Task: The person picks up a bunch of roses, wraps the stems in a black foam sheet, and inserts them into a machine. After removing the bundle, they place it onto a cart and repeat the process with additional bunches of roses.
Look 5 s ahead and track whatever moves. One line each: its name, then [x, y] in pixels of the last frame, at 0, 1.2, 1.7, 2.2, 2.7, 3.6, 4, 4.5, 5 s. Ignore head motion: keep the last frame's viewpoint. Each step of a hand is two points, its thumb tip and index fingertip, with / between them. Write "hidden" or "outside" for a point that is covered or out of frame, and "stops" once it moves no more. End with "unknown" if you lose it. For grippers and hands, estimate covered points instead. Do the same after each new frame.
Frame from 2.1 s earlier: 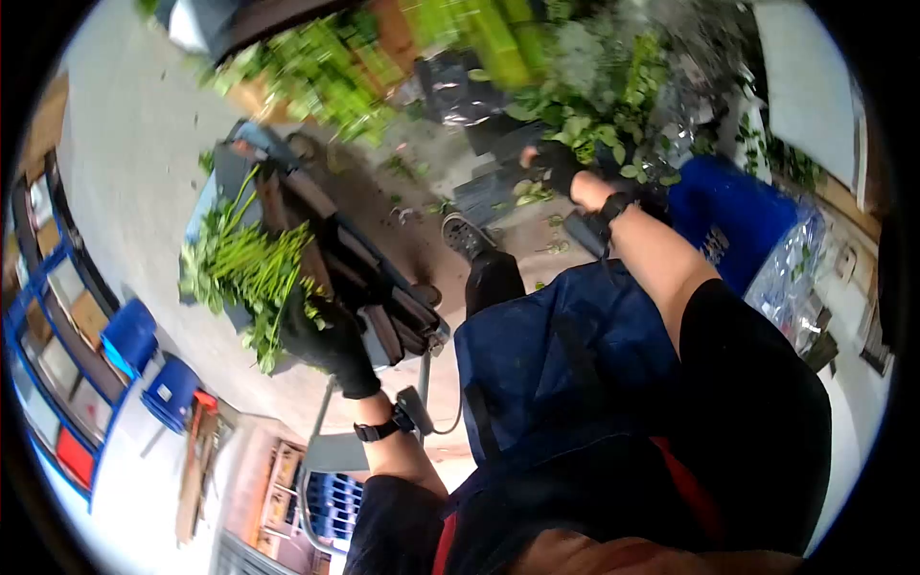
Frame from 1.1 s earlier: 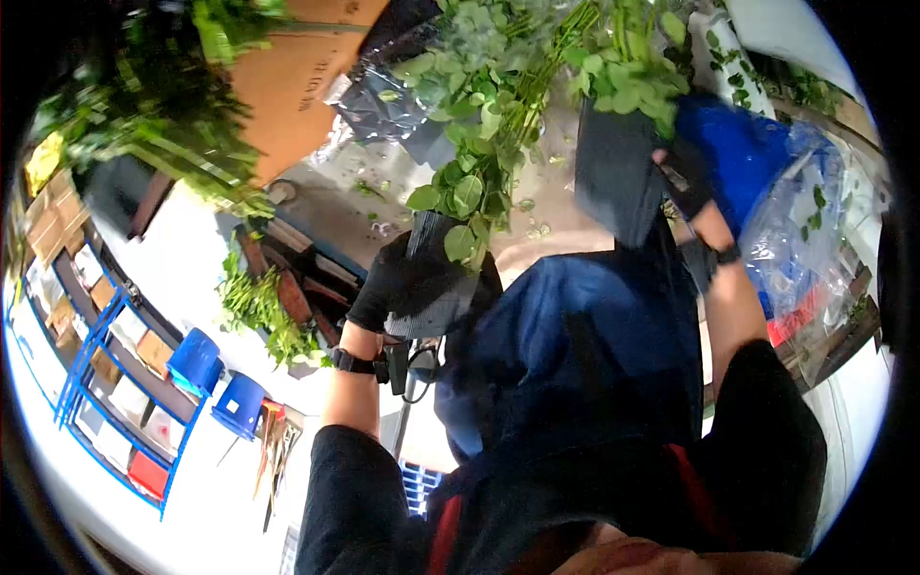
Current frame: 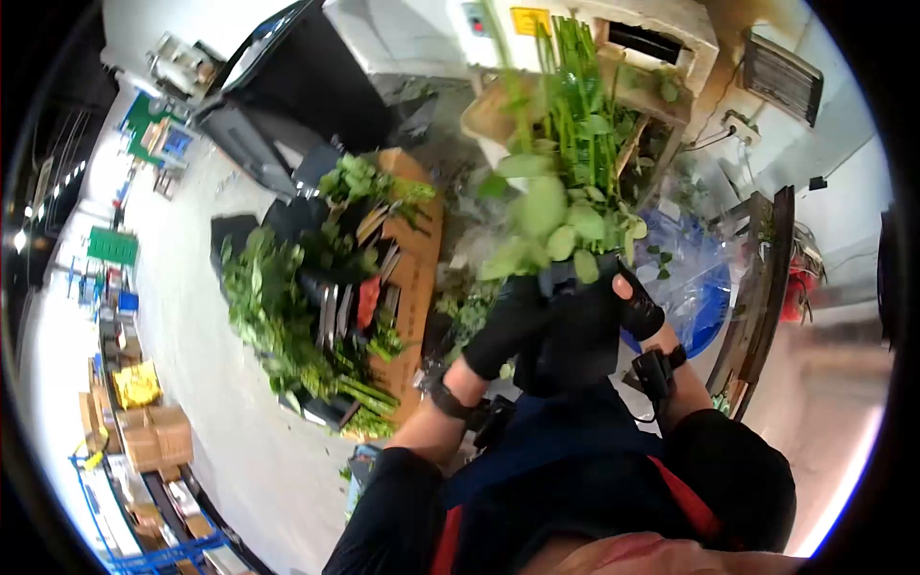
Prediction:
rose bunch in black wrap: [539, 252] [633, 84] [624, 115] [463, 369] [439, 565] [397, 526] hidden hidden hidden
rose bunch in black wrap: [575, 241] [651, 64] [637, 85] [433, 353] outside [392, 521] hidden hidden hidden
rose bunch in black wrap: hidden hidden hidden hidden hidden [504, 352] [504, 352] [525, 364] [527, 366]
left hand: [565, 293]/[556, 263] [640, 67]/[639, 64] [626, 99]/[625, 98] [473, 369]/[469, 364] outside [444, 505]/[438, 504] [444, 414]/[441, 408] [478, 353]/[478, 344] [466, 383]/[453, 383]
right hand: [608, 279]/[590, 256] [671, 71]/[665, 76] [655, 119]/[652, 118] [558, 276]/[519, 246] [467, 517]/[457, 515] [498, 431]/[500, 433] [497, 374]/[504, 372] [517, 369]/[520, 369] [537, 381]/[534, 380]

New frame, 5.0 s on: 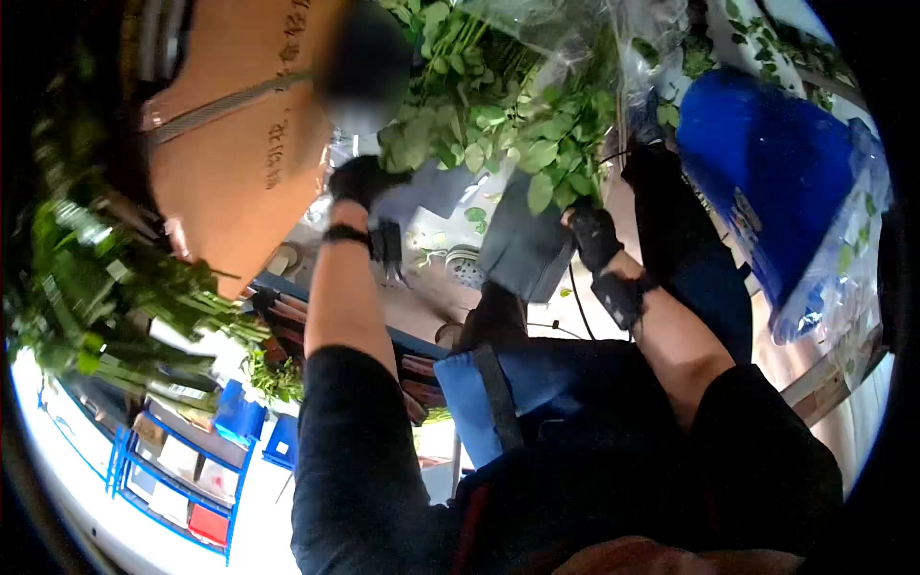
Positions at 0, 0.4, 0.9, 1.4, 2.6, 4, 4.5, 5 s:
rose bunch in black wrap: [551, 172] [474, 338] hidden hidden hidden [296, 431] hidden hidden
rose bunch in black wrap: [443, 129] [395, 367] hidden hidden hidden [302, 439] hidden hidden
rose bunch in black wrap: hidden hidden hidden hidden hidden [473, 125] [473, 125] [499, 136]
left hand: [412, 182]/[380, 171] [392, 416]/[401, 386] unknown
right hand: [567, 220]/[562, 213] [587, 445]/[572, 413] unknown

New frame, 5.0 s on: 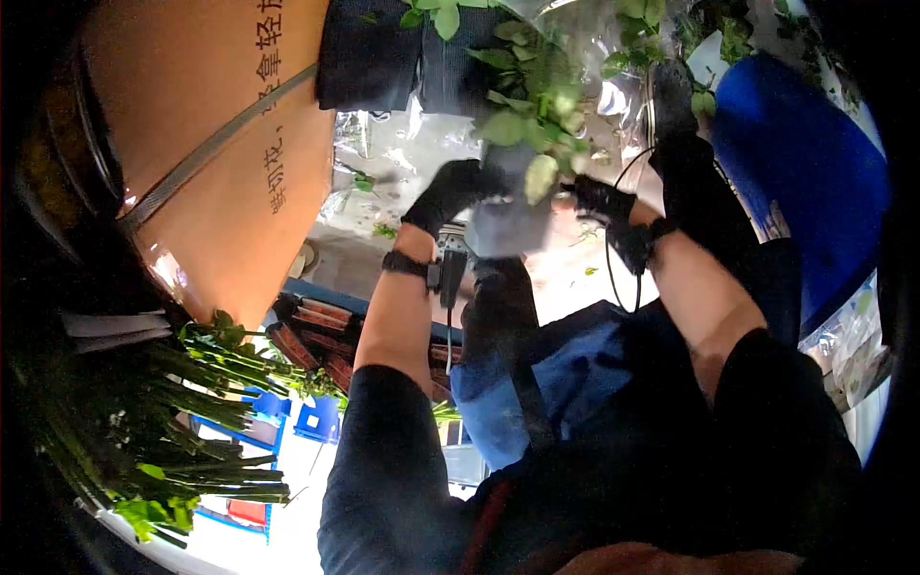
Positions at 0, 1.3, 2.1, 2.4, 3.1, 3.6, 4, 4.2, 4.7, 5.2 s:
rose bunch in black wrap: [528, 137] [637, 309] hidden hidden hidden hidden [405, 476] [350, 449] [340, 371] [340, 371]
rose bunch in black wrap: [463, 36] [578, 336] hidden hidden hidden hidden [438, 523] [369, 479] [350, 393] [350, 393]
left hand: [498, 188]/[499, 187] [542, 459]/[561, 417] unknown
right hand: [559, 201]/[549, 183] [718, 573]/[760, 485] unknown

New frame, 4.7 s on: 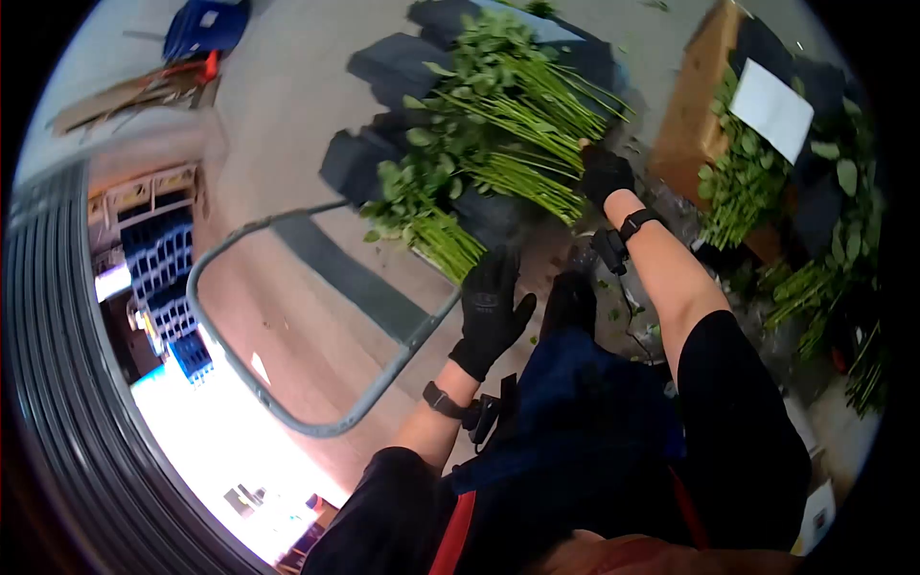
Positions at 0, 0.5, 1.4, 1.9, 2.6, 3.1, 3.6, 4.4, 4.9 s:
rose bunch in black wrap: hidden hidden [749, 287] [766, 440] [790, 512] [780, 533] [766, 563] hidden hidden
left hand: [529, 295]/[513, 251] [692, 310]/[703, 287] [661, 300]/[664, 288] [748, 441]/[749, 427] unknown
right hand: [581, 175]/[581, 145] [683, 330]/[683, 327] [739, 284]/[733, 281] [738, 459]/[743, 452] [767, 536]/[770, 514] [757, 569]/[761, 550] outside/[762, 569] outside/[762, 567] outside

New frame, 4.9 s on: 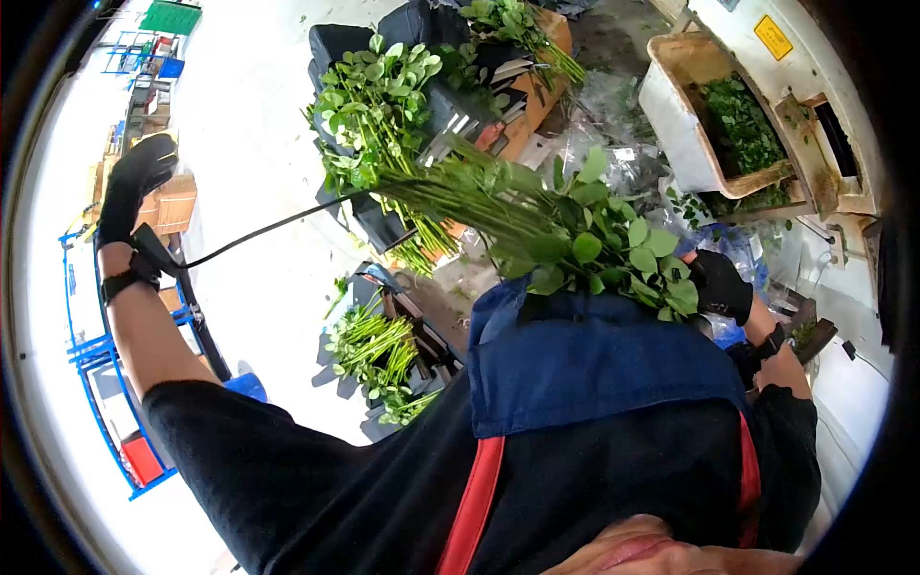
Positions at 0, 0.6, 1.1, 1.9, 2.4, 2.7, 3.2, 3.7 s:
rose bunch in black wrap: hidden hidden [680, 185] [737, 241] [782, 249] [803, 233] [836, 252] [831, 286]
rose bunch in black wrap: [589, 244] [630, 256] [661, 165] [733, 222] [787, 238] [808, 221] [853, 259] [848, 296]
left hand: [148, 148]/[162, 139] [497, 183]/[505, 166] [612, 94]/[627, 104] [714, 228]/[727, 204] [775, 245]/[779, 242] [785, 219]/[790, 224] [859, 299]/[862, 267] [853, 246]/[853, 235]
right hand: [679, 290]/[680, 269] [708, 295]/[702, 286] [722, 233]/[735, 184] [712, 276]/[721, 264] [777, 284]/[770, 274] [802, 256]/[802, 253] unknown

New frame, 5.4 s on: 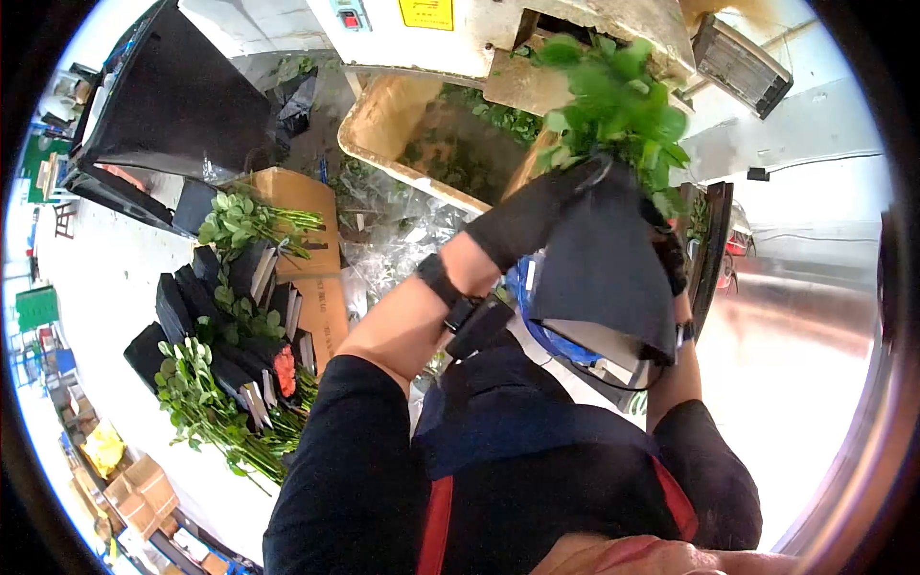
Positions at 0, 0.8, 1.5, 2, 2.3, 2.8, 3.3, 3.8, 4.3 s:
rose bunch in black wrap: [618, 180] [670, 244] [598, 134] [565, 168] [459, 271] [408, 437] [426, 545] [457, 549] [457, 549]
rose bunch in black wrap: [604, 172] [655, 229] [585, 125] [551, 160] [462, 255] [389, 426] [411, 539] [443, 543] [443, 543]
left hand: [621, 192]/[635, 186] [646, 150]/[656, 141] [576, 127]/[593, 102] [544, 148]/[538, 148] [426, 273]/[433, 244] [389, 505]/[375, 496] outside [470, 574]/outside outside
right hand: [623, 257]/[630, 233] [657, 260]/[663, 236] [630, 166]/[624, 149] [599, 193]/[599, 182] [493, 300]/[496, 291] [495, 398]/[447, 375] [424, 533]/[415, 530] [472, 532]/[458, 538] [396, 568]/[397, 565]

